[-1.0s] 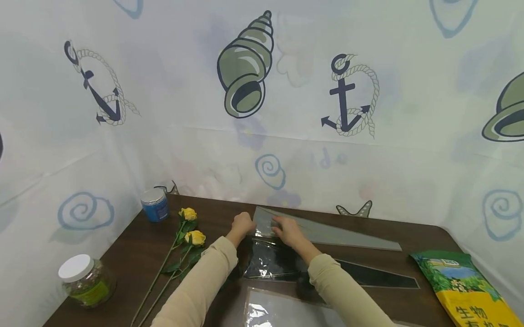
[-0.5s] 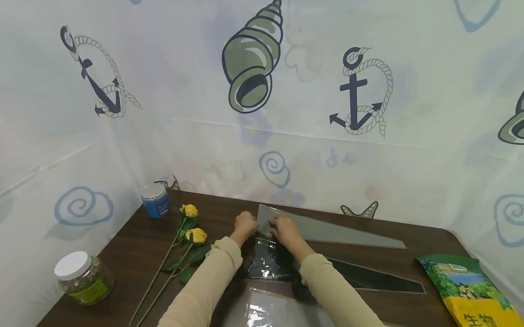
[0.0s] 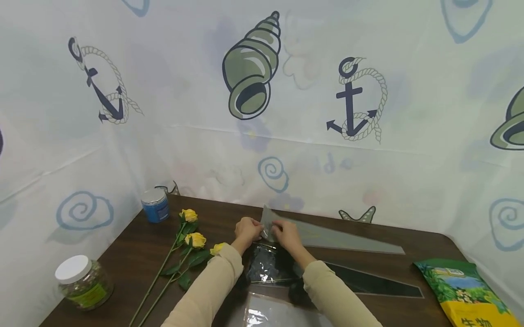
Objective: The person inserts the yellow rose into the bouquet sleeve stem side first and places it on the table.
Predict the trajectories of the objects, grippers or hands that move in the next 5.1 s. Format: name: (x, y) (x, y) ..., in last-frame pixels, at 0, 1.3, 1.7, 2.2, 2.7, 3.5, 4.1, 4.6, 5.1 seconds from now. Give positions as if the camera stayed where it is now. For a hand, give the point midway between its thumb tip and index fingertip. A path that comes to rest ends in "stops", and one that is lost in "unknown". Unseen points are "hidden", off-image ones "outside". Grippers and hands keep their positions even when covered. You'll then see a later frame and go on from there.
grey translucent bouquet sleeve: (324, 237) (324, 240) (327, 243) (326, 240) (331, 248) (328, 236) (332, 240) (331, 238) (333, 234)
yellow rose with stem: (216, 251) (216, 251) (216, 251) (216, 251) (216, 251) (216, 251) (216, 251) (213, 267) (210, 283)
left hand: (256, 227) (260, 226) (257, 226) (259, 227) (264, 228) (263, 229) (267, 225) (259, 216) (197, 290)
right hand: (265, 224) (270, 223) (273, 222) (277, 221) (274, 220) (278, 218) (281, 219) stops

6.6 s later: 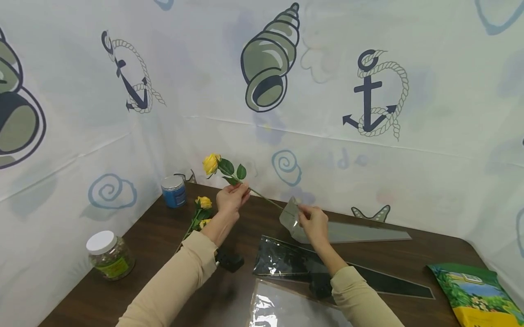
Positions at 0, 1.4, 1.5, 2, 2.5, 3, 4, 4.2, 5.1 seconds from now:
grey translucent bouquet sleeve: (344, 233) (337, 239) (336, 240) (337, 241) (337, 240) (337, 239) (332, 230) (330, 228) (336, 238)
yellow rose with stem: (243, 186) (257, 195) (260, 197) (264, 203) (267, 206) (269, 206) (270, 210) (270, 210) (275, 213)
left hand: (239, 183) (252, 195) (255, 197) (263, 203) (264, 204) (266, 206) (264, 215) stops
right hand: (293, 209) (284, 207) (282, 207) (279, 206) stops

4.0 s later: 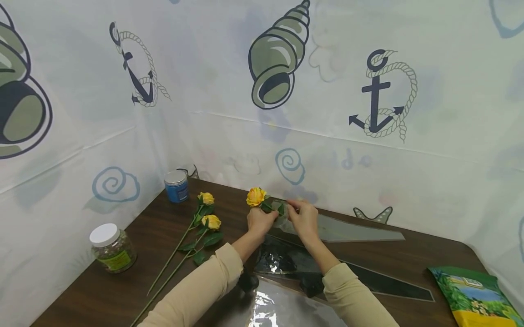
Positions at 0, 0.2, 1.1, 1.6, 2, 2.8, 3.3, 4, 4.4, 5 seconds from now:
grey translucent bouquet sleeve: (336, 230) (334, 227) (339, 238) (342, 245) (341, 241) (345, 249) stops
yellow rose with stem: (273, 208) (272, 208) (277, 211) (277, 211) (278, 211) (281, 212) (285, 215) (288, 219) (289, 220) (297, 223)
left hand: (268, 213) (268, 211) (269, 212) (268, 216) (255, 203) (258, 201) (268, 206) (274, 212) stops
right hand: (280, 203) (280, 203) (282, 203) (279, 204) (281, 203) (281, 203) (283, 203) (283, 202) (282, 202) (291, 203)

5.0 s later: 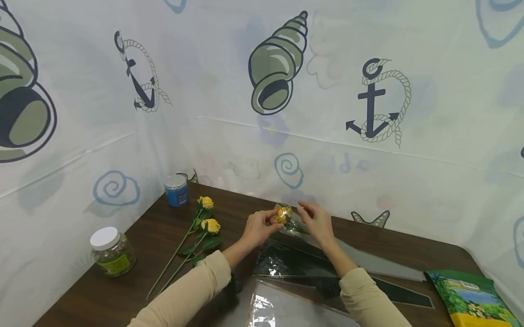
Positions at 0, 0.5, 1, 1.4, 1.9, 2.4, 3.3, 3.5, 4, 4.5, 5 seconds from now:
grey translucent bouquet sleeve: (346, 252) (329, 241) (351, 243) (348, 240) (343, 234) (343, 234) (342, 236) (342, 236) (344, 237) (333, 233) (333, 233)
yellow rose with stem: (296, 226) (300, 227) (300, 225) (298, 227) (302, 226) (304, 228) (308, 227) stops
left hand: (275, 216) (273, 216) (269, 217) (269, 221) (269, 219) (268, 225) (265, 217) (263, 220) (261, 220) (248, 232) (244, 255)
right hand: (290, 206) (310, 236) (308, 228) (305, 228) (310, 228) (311, 232) (313, 232) (314, 232) (317, 233) (311, 228) (274, 261)

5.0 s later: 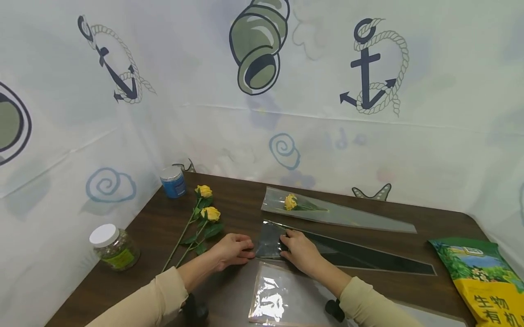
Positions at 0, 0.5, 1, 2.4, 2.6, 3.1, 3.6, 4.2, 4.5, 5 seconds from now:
black bouquet sleeve: (332, 251) (334, 250) (336, 252) (342, 255) (341, 254) (335, 237) (340, 251) (335, 241) stops
left hand: (243, 241) (257, 243) (262, 241) (257, 231) (259, 231) (260, 227) (264, 233) (263, 234) (242, 225) (181, 246)
right hand: (273, 245) (274, 245) (271, 232) stops

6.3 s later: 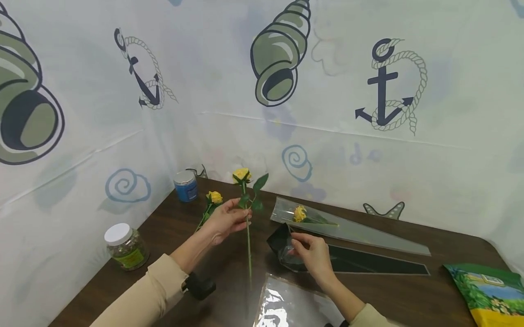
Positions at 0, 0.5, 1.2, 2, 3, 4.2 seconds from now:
black bouquet sleeve: (346, 260) (346, 260) (343, 263) (349, 270) (349, 264) (354, 273)
yellow rose with stem: (247, 218) (252, 194) (266, 218) (266, 226) (277, 234) (282, 235)
left hand: (240, 206) (238, 181) (256, 211) (259, 219) (269, 234) (272, 227)
right hand: (285, 239) (285, 237) (281, 232) (283, 229) stops

